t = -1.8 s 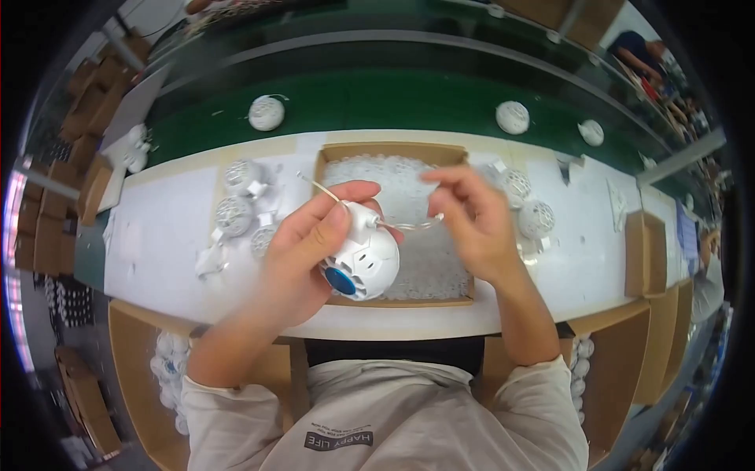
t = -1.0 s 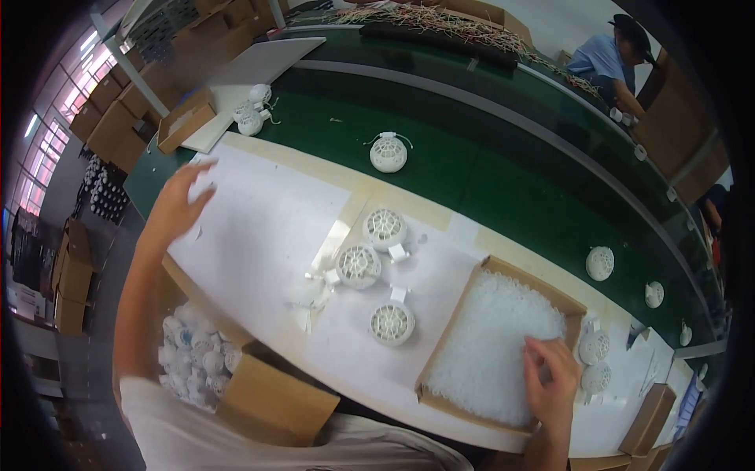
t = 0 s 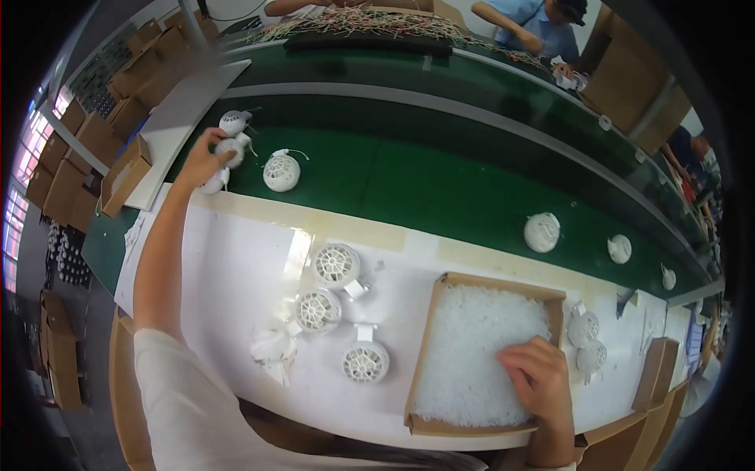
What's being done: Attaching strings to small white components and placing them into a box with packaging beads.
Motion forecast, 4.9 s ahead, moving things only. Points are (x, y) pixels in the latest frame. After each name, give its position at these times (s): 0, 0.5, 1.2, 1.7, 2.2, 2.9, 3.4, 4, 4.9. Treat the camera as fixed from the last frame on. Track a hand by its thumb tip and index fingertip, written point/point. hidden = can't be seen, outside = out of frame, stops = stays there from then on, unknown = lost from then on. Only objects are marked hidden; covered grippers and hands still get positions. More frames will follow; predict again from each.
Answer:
white round fan head with wires: (234, 122) (234, 122) (234, 122) (196, 129) (222, 107) (646, 406) (640, 407) (640, 399) (619, 379)
white round fan head with wires: (229, 152) (269, 175) (256, 228) (250, 266) stops
white round fan head with wires: (281, 172) (281, 172) (267, 246) (300, 269) stops
left hand: (232, 154)/(225, 140) (264, 169)/(255, 146) (271, 242)/(266, 222) (197, 134)/(192, 116) (228, 105)/(220, 92) (570, 363)/(564, 321) (552, 373)/(547, 350) (554, 371)/(545, 350) (527, 349)/(523, 317)
right hand: (512, 362)/(506, 359) (507, 366)/(501, 361) (509, 364)/(505, 361) (511, 376)/(512, 369) (534, 368)/(535, 363) (595, 346)/(591, 328) (567, 352)/(561, 338) (568, 353)/(556, 342) (568, 347)/(563, 332)

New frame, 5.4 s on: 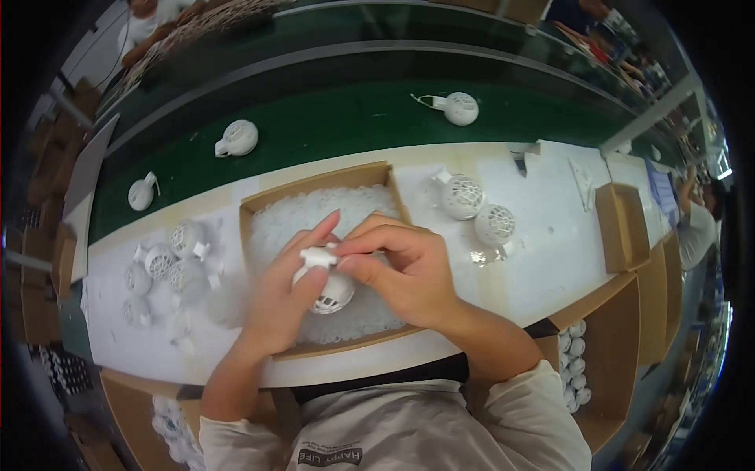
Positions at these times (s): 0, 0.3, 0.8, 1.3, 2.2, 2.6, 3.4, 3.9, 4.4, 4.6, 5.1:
white round fan head with wires: (328, 284) (325, 295) (329, 303) (320, 302) (279, 247) (300, 262) (303, 255) (293, 248) (331, 274) (331, 268) (332, 264)
left hand: (320, 266)/(330, 228) (313, 262)/(345, 247) (320, 270)/(344, 259) (316, 270)/(335, 275) (263, 244)/(286, 199) (331, 283)/(325, 245) (336, 280)/(331, 245) (316, 247)/(309, 211) (323, 252)/(334, 223) (327, 253)/(334, 223) (332, 256)/(333, 222)
right hand: (342, 271)/(332, 257) (344, 263)/(338, 250) (345, 272)/(340, 268) (351, 273)/(351, 263) (358, 245)/(351, 229) (363, 242)/(368, 192) (359, 262)/(353, 220) (343, 260)/(338, 230) (356, 251)/(358, 201) (355, 255)/(358, 203) (360, 252)/(369, 209)

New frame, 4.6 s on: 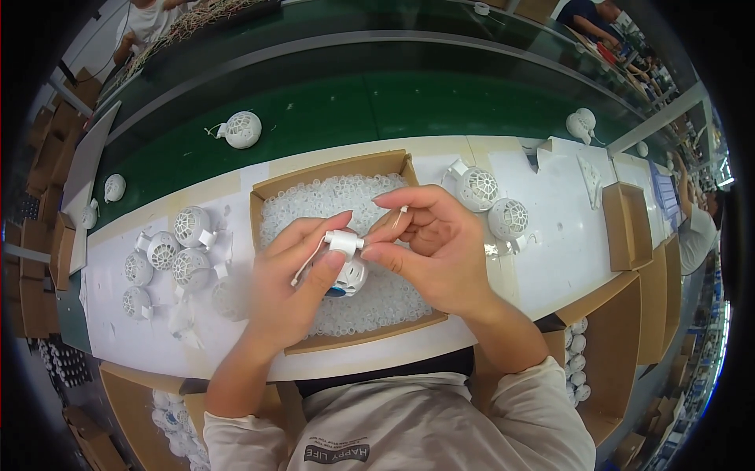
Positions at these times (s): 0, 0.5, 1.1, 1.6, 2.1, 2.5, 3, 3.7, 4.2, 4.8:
white round fan head with wires: (343, 268) (345, 264) (357, 288) hidden hidden hidden hidden hidden hidden hidden
white round fan head with wires: (138, 303) (138, 303) (138, 303) (138, 303) (111, 310) (343, 228) (371, 212) (372, 222) (391, 236) (419, 281)
left hand: (340, 253)/(346, 219) (345, 256)/(346, 218) (357, 283)/(360, 242) (136, 402)/(118, 361) (95, 293)/(83, 276) (327, 210)/(326, 190) (384, 214)/(386, 197) (388, 226)/(391, 216) (428, 246)/(405, 216) (438, 270)/(436, 257)
right hand: (370, 255)/(374, 199) (375, 252)/(387, 206) (398, 266)/(394, 227) (403, 239)/(402, 228) (400, 216)/(395, 219) (430, 197)/(422, 193) (446, 208)/(440, 194) (435, 219)/(429, 204) (424, 229)/(422, 220) (431, 252)/(438, 246)

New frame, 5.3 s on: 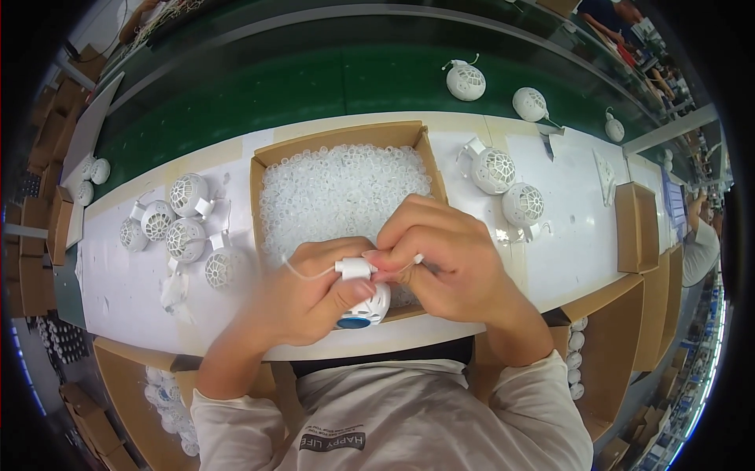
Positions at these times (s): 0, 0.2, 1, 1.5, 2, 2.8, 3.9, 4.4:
white round fan head with wires: (360, 299) (351, 282) (307, 233) (301, 215) (291, 217) (290, 216) (303, 222) (291, 213)
left hand: (379, 304)/(389, 259) (390, 335)/(378, 228) (274, 211)/(321, 197) (299, 211)/(303, 174) (303, 215)/(299, 189) (303, 213)/(296, 190) (349, 248)/(338, 218) (338, 236)/(326, 208)
right hand: (383, 270)/(380, 260) (373, 286)/(356, 256) (362, 250)/(363, 231) (367, 249)/(372, 239) (364, 248)/(362, 241) (365, 257)/(369, 249) (379, 224)/(380, 201) (384, 227)/(386, 205)

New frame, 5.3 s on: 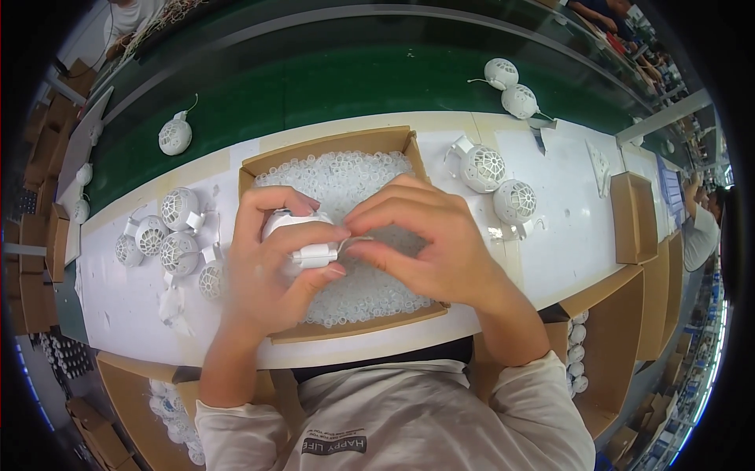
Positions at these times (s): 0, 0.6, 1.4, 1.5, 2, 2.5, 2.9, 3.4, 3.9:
white round fan head with wires: (300, 240) (326, 269) (350, 282) (350, 278) (206, 391) hidden hidden hidden hidden
white round fan head with wires: (501, 74) (501, 74) (501, 74) (501, 74) (501, 74) (501, 74) (402, 75) (364, 140) (313, 331)
left hand: (345, 267)/(341, 232) (335, 263)/(347, 204) (347, 247)/(364, 202) (354, 257)/(364, 203) (209, 389)/(207, 352) (183, 202)/(203, 165) (355, 81)/(388, 74) (291, 102)/(292, 84) (308, 313)/(345, 326)
right hand: (361, 248)/(356, 229) (352, 258)/(353, 249) (371, 256)/(376, 253) (374, 253)/(381, 254) (340, 312)/(340, 295) (366, 245)/(367, 242) (341, 267)/(350, 263) (388, 222)/(386, 211) (383, 262)/(373, 244)

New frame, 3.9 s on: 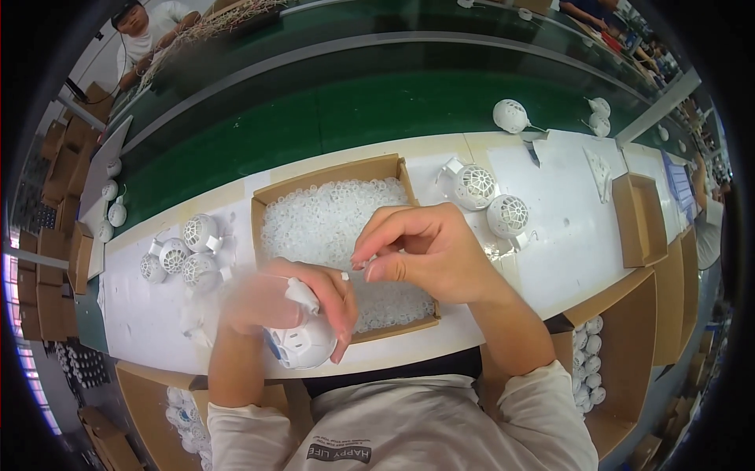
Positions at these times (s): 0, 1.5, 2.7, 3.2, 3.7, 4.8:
white round fan head with wires: (302, 333) (335, 298) (258, 223) (286, 255) (300, 262) (301, 254)
left hand: (295, 316)/(331, 331) (340, 304)/(347, 212) (236, 184)/(285, 170) (311, 248)/(308, 217) (331, 264)/(326, 239) (335, 251)/(322, 229)
right hand: (367, 276)/(356, 260) (350, 287)/(352, 269) (365, 262)/(366, 254) (365, 247)/(361, 232) (366, 250)/(358, 226) (371, 249)/(362, 226)

